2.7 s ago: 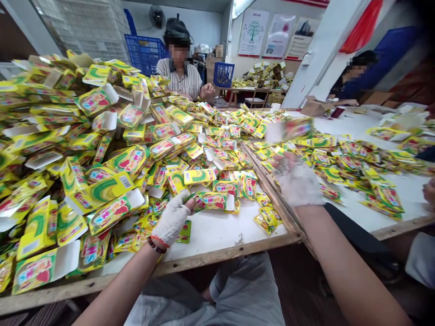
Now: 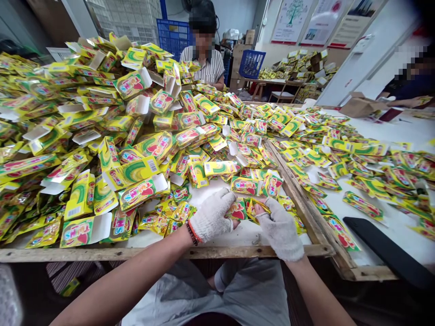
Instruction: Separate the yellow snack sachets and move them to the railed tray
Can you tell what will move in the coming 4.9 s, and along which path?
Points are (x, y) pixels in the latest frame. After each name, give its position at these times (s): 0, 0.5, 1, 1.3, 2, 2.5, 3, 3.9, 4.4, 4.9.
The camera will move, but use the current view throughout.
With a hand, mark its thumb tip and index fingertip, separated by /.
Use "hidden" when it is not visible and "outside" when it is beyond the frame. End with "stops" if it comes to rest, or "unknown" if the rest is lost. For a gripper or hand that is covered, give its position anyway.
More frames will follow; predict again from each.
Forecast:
yellow snack box: (236, 211) (239, 217) (239, 213) (241, 215) (231, 223) (242, 186) hidden hidden hidden hidden
green and yellow snack sachets: (201, 224) (201, 224) (201, 224) (201, 224) (201, 224) (201, 224) (219, 218) (233, 208) (245, 206) (247, 224)
yellow snack box: (198, 175) (198, 175) (198, 175) (198, 175) (198, 175) (198, 175) (198, 175) (199, 170) (212, 211) (220, 219)
left hand: (237, 221)/(237, 201) (236, 224)/(240, 205) (236, 221)/(240, 202) (234, 222)/(242, 203) (232, 225)/(224, 217) (181, 212)/(187, 208) (194, 204)/(188, 206) (201, 175)/(192, 162) (212, 220)/(211, 201) (216, 230)/(222, 206)
right hand: (259, 205)/(257, 203) (256, 211)/(252, 212) unknown

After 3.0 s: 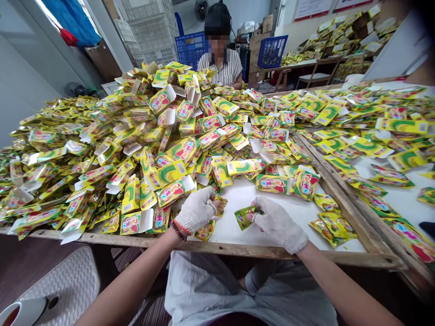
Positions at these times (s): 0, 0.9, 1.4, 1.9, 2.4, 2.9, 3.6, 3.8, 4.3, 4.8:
green and yellow snack sachets: (245, 216) (260, 207) (273, 204) (276, 222) (281, 217) (296, 207) (285, 214) (282, 216) (288, 228) (291, 238)
yellow snack box: (222, 173) (222, 169) (238, 209) (246, 217) (251, 220) (248, 213) (250, 213) (252, 215) (253, 221) (251, 220)
left hand: (220, 201)/(214, 204) (225, 174)/(215, 162) (238, 218)/(236, 199) (243, 227)/(247, 204) (248, 229)/(251, 206) (244, 224)/(247, 204) (251, 226)/(246, 206) (252, 228)/(246, 206) (256, 236)/(250, 210) (250, 233)/(250, 210)
right hand: (247, 215)/(250, 212) (261, 203)/(262, 200) (275, 201)/(279, 209) (276, 214)/(276, 218) (279, 209)/(286, 215) (294, 200)/(293, 203) unknown

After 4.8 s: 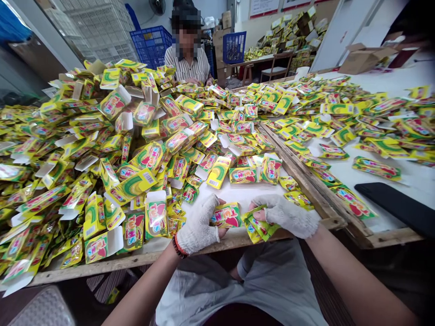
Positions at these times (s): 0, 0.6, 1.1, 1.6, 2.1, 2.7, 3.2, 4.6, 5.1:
green and yellow snack sachets: (260, 225) (250, 208) (251, 205) (249, 213) (243, 206) (248, 210) hidden hidden hidden
yellow snack box: (219, 172) (219, 172) (219, 172) (219, 172) (219, 172) (219, 172) (219, 172) (225, 187) (226, 193)
bunch of yellow snack sachets: hidden hidden hidden hidden hidden hidden hidden (220, 218) (202, 207)
left hand: (225, 229)/(223, 205) (229, 228)/(228, 207) (230, 229)/(227, 209) (225, 227)/(224, 206) (223, 227)/(227, 205) (225, 228)/(230, 204) (224, 224)/(226, 201) (218, 213)/(213, 210) (205, 205)/(202, 202)
right hand: (255, 214)/(254, 214) (245, 202)/(245, 203) (249, 201)/(248, 198) (245, 209)/(243, 206) (244, 207)/(238, 200) (247, 207)/(253, 213) (243, 211)/(243, 214) (232, 200)/(230, 203) (233, 214)/(233, 210)

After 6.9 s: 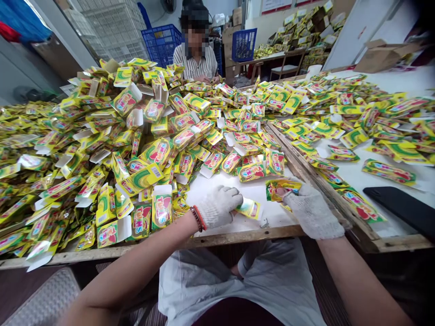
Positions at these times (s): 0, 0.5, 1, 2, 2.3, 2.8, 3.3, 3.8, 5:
yellow snack box: (249, 208) (241, 198) (239, 202) (242, 208) (243, 206) (235, 198) (257, 181) hidden hidden
bunch of yellow snack sachets: (282, 190) (280, 186) (261, 194) (257, 201) (255, 200) hidden hidden hidden hidden
left hand: (234, 211)/(244, 203) (246, 205)/(231, 193) (237, 214)/(232, 197) (241, 220)/(239, 201) (241, 220)/(240, 202) (237, 198)/(234, 192) (227, 175)/(224, 171) (221, 178)/(224, 175) (243, 167)/(237, 163)
right hand: (278, 188)/(275, 183) (274, 184)/(274, 186) (257, 193)/(260, 198) (259, 204)/(269, 212) (260, 209)/(257, 212) (249, 200)/(256, 210) (270, 180)/(266, 187) (239, 194)/(235, 195) (300, 154)/(302, 137)

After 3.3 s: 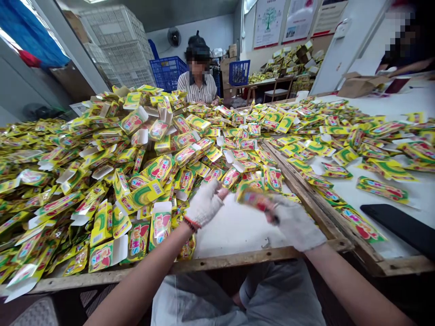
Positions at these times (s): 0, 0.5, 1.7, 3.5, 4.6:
left hand: (227, 192)/(224, 187) (221, 194)/(224, 190) (242, 183)/(237, 179) (236, 208)/(233, 204) (247, 224)/(245, 216)
right hand: (270, 197)/(266, 204) (240, 210)/(236, 212) (296, 171)/(297, 156) (302, 217)/(298, 219) (253, 216)/(254, 218)

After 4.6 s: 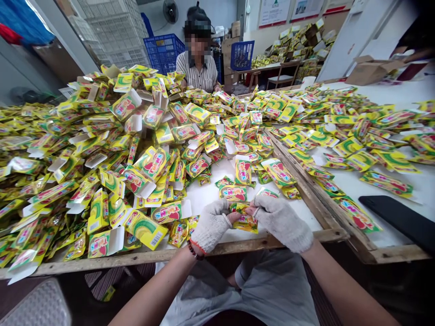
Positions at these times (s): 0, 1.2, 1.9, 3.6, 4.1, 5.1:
yellow snack box: (233, 193) (240, 212) (236, 208) hidden hidden hidden
bunch of yellow snack sachets: (245, 217) (258, 205) (253, 203) hidden hidden hidden
yellow snack box: (266, 195) (266, 195) (266, 195) (266, 195) (261, 202) (269, 199)
green snack sachet: hidden hidden hidden (216, 227) (215, 233) (238, 201)
left hand: (244, 215)/(242, 207) (236, 223)/(239, 203) (234, 220)/(235, 197) (213, 220)/(215, 215) (214, 223)/(213, 223) (231, 195)/(226, 202)
right hand: (250, 206)/(252, 209) (254, 200)/(253, 202) (252, 201)/(250, 202) (288, 199)/(289, 197) (266, 207)/(263, 211) (237, 204)/(238, 210)

